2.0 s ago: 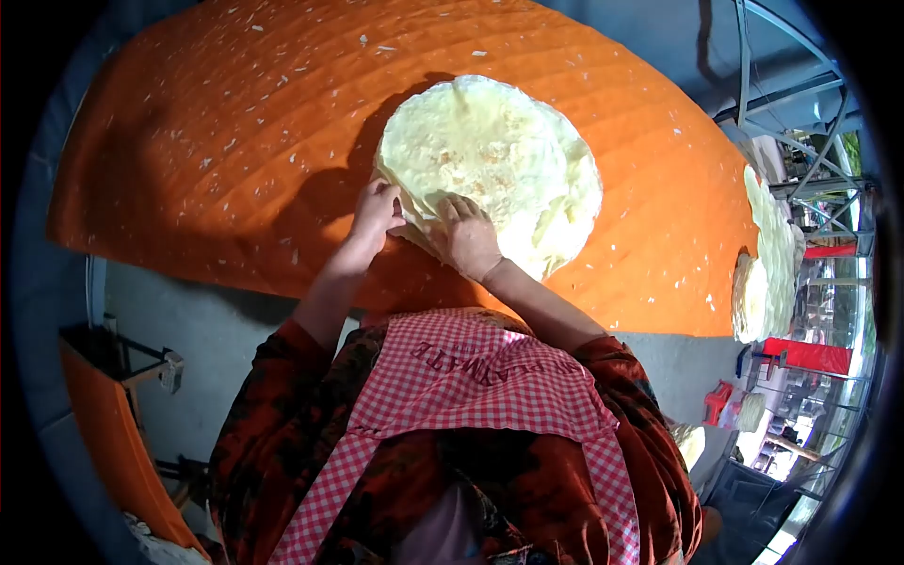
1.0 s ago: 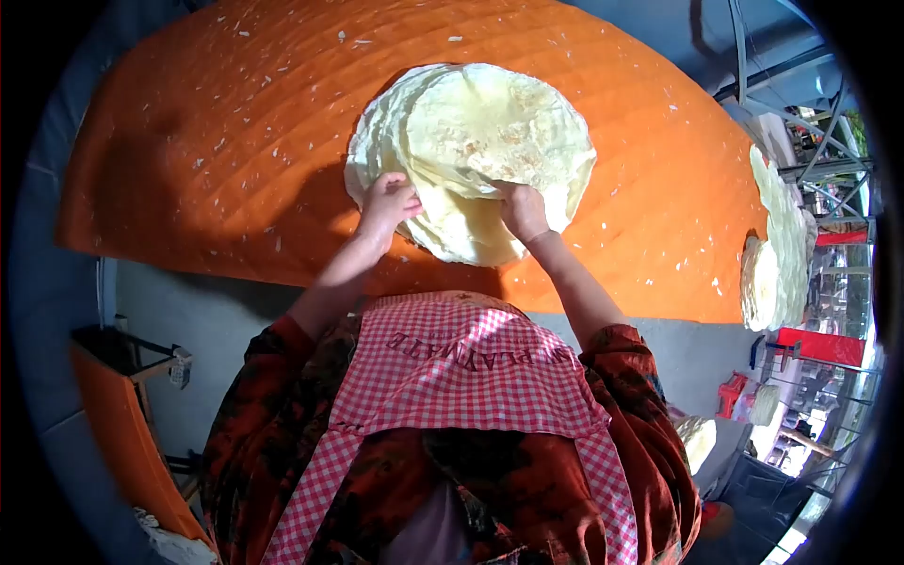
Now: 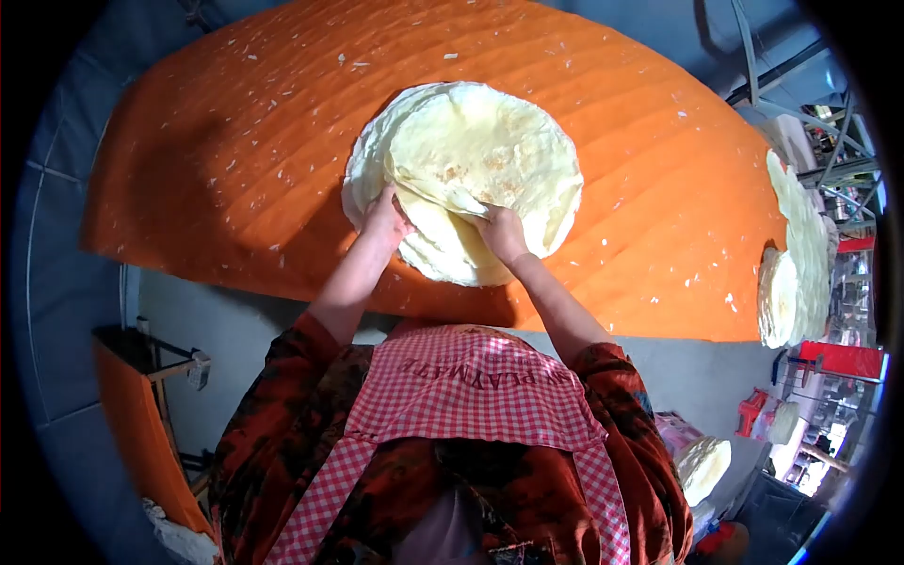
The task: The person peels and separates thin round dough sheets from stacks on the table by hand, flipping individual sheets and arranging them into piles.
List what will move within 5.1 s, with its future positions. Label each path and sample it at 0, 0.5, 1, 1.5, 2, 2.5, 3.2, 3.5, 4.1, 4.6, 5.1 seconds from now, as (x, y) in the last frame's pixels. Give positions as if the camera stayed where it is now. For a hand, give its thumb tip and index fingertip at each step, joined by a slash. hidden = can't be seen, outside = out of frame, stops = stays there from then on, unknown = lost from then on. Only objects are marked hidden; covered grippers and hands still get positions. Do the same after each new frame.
bunch of thin round dough sheets: (483, 155) (471, 154) (465, 160) (469, 160) (502, 129) (557, 2) (457, 158) (442, 89) (482, 162) (473, 175) (475, 176)
left hand: (390, 180)/(404, 184) (398, 186)/(402, 180) (414, 215)/(400, 192) (418, 215)/(399, 195) (420, 218)/(402, 199) (418, 216)/(401, 200) (406, 205)/(415, 201) (372, 198)/(372, 195) (410, 227)/(409, 225) (420, 242)/(420, 221) (426, 237)/(424, 221)
right hand: (471, 214)/(471, 199) (475, 215)/(475, 208) (435, 250)/(452, 214) (430, 238)/(450, 200) (540, 129)/(549, 124) (605, 24)/(604, 11) (436, 229)/(448, 205) (521, 125)/(510, 116) (490, 228)/(486, 215) (463, 251)/(465, 230) (438, 256)/(451, 219)

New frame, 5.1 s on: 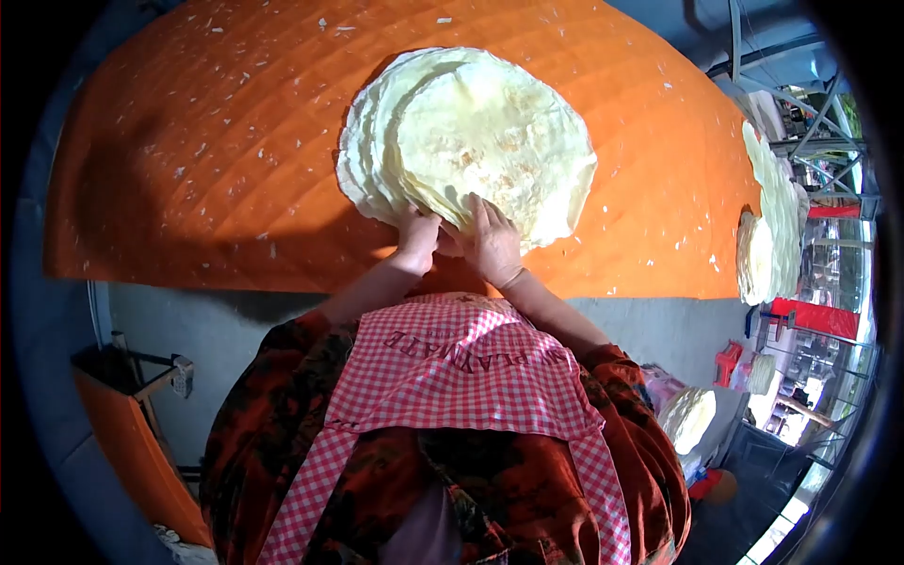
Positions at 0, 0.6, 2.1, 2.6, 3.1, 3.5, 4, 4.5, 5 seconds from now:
bunch of thin round dough sheets: (494, 147) (631, 35) (489, 92) (491, 148) (489, 161) (498, 139) (529, 152) (580, 190) (656, 213)
left hand: (442, 212)/(436, 195) (442, 216)/(435, 202) (429, 180)/(448, 183) (424, 197)/(426, 194) (426, 193)/(428, 191) (420, 147)/(420, 146) (429, 158)/(424, 151) (472, 163)/(460, 145) (589, 203)/(580, 194)
right hand: (460, 232)/(474, 193) outside (567, 116)/(556, 112) (509, 204)/(511, 171) (567, 169)/(595, 137) (538, 198)/(533, 177) (613, 146)/(608, 140) (613, 195)/(617, 182) (680, 240)/(674, 241)

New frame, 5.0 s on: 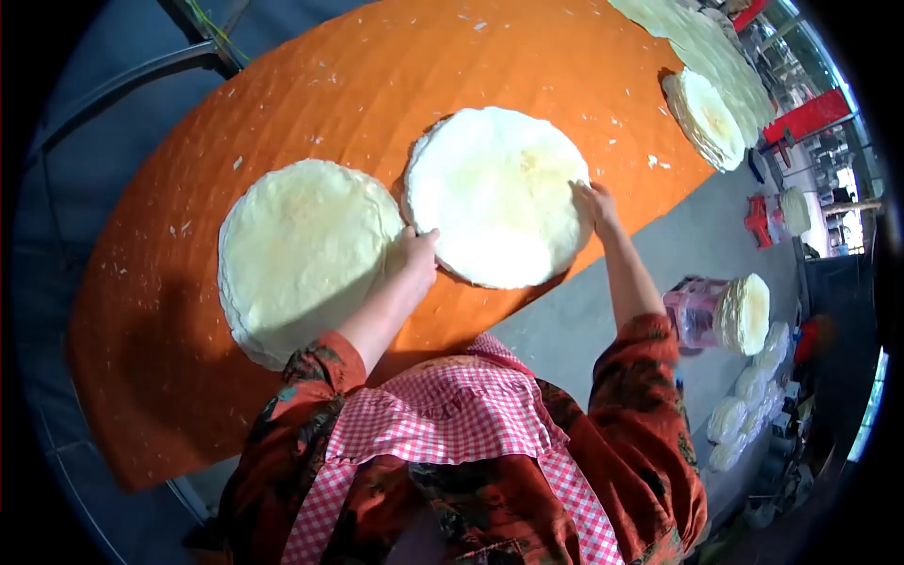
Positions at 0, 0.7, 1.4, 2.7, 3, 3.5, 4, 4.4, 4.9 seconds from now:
bunch of thin round dough sheets: (499, 196) (448, 213) (408, 264) stops
bunch of thin round dough sheets: (311, 257) (311, 257) (309, 262) (287, 218) (224, 168) (305, 254) (253, 216) (312, 262) (313, 263)
left hand: (438, 232)/(429, 227) (433, 287)/(429, 276) (297, 359)/(300, 356) (311, 342)/(307, 335) (308, 342)/(304, 336) (309, 341)/(304, 332) (280, 367)/(272, 363) (301, 376)/(306, 365) (307, 377)/(306, 357)
right hand: (581, 182)/(580, 184) (497, 226)/(505, 200) (341, 336)/(309, 318) (297, 200)/(299, 197) (206, 222)/(190, 233) (327, 324)/(309, 317) (268, 259)/(251, 260) (346, 321)/(330, 319) (348, 343)/(332, 324)

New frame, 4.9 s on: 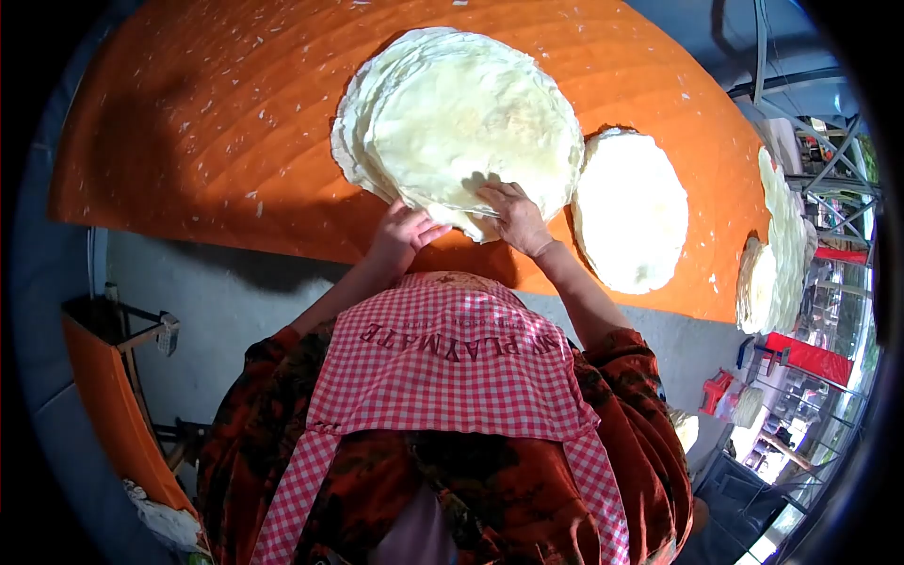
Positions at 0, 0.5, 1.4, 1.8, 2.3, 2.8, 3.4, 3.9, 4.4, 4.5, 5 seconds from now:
bunch of thin round dough sheets: (475, 130) (469, 130) (473, 94) (460, 124) (483, 42) (477, 107) (475, 115) (469, 120) outside outside (479, 109)
left hand: (424, 215)/(434, 196) (437, 203)/(434, 192) (413, 201)/(420, 192) (421, 197)/(433, 188) (387, 168)/(379, 155) (422, 186)/(419, 175) (431, 183)/(429, 173) (437, 180)/(434, 177) (434, 177)/(428, 168) (436, 177)/(431, 168) (426, 168)/(433, 167)
right hand: (482, 216)/(481, 189) (458, 222)/(472, 182) (500, 173)/(481, 156) (456, 217)/(464, 188) (527, 115)/(507, 97) (485, 181)/(476, 169) (457, 198)/(467, 162) (499, 157)/(494, 147) outside outside (461, 183)/(464, 166)

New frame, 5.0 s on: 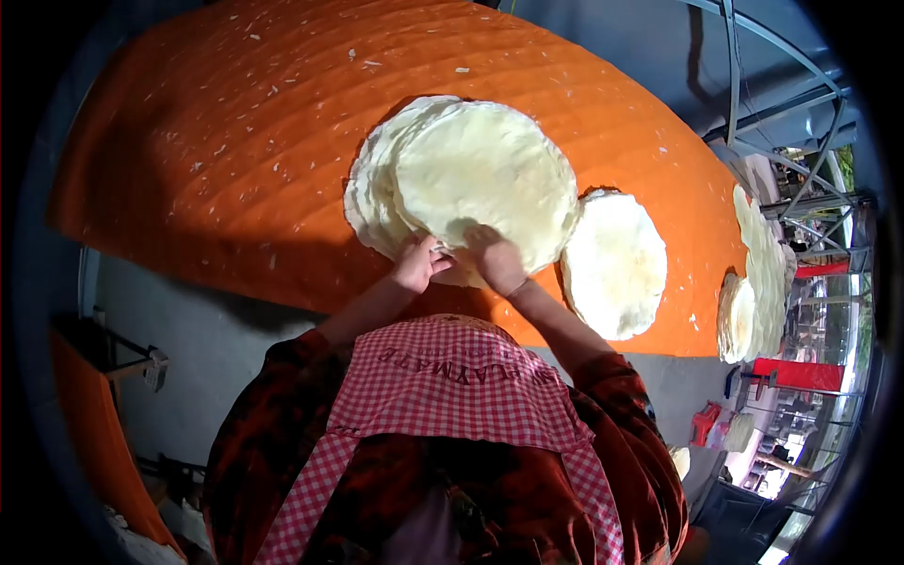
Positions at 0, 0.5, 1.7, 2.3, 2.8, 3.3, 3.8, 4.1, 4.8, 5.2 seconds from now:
bunch of thin round dough sheets: (483, 181) (475, 186) (451, 214) (593, 122) (488, 212) (482, 211) (457, 219) (443, 214) (442, 219) (502, 224)
left hand: (434, 234)/(440, 233) (409, 198)/(430, 194) (376, 242)/(378, 245) (430, 199)/(443, 211) (427, 243)/(431, 238) (425, 241)/(428, 237) (367, 234)/(379, 238) (370, 232)/(381, 230) (362, 238)/(371, 237) (401, 219)/(407, 188)
right hand: (467, 250)/(470, 234) (449, 257)/(454, 248) (526, 248)/(517, 236) (630, 93)/(618, 67) (425, 277)/(416, 253) (506, 254)/(514, 248) (543, 258)/(523, 256) (516, 219)/(514, 218) (513, 230)/(515, 220) (574, 232)/(576, 217)

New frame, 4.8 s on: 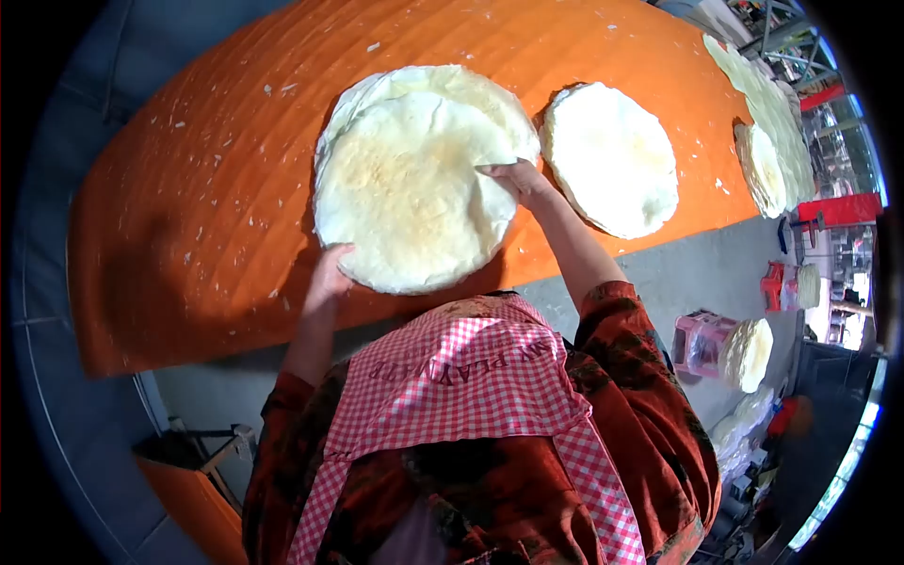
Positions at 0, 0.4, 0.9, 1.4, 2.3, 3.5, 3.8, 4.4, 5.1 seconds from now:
bunch of thin round dough sheets: (412, 192) (466, 171) (641, 149) (645, 156) (611, 160) stops
bunch of thin round dough sheets: hidden hidden (455, 142) (455, 142) (432, 151) (396, 189) (395, 185) (397, 177) (364, 79)
left hand: (350, 245)/(360, 239) (361, 214)/(358, 182) (576, 132)/(568, 114) (584, 151)/(577, 118) (394, 240)/(388, 236) (360, 259)/(391, 231) (372, 261)/(393, 240) (402, 256)/(400, 238) (378, 259)/(387, 247)
right hand: (484, 170)/(485, 159) (541, 144)/(537, 128) (682, 185)/(680, 176) (680, 196)/(691, 188) (468, 221)/(452, 197) (431, 282)/(405, 234) (429, 272)/(409, 227) (396, 263)/(391, 224) (410, 131)/(390, 131)

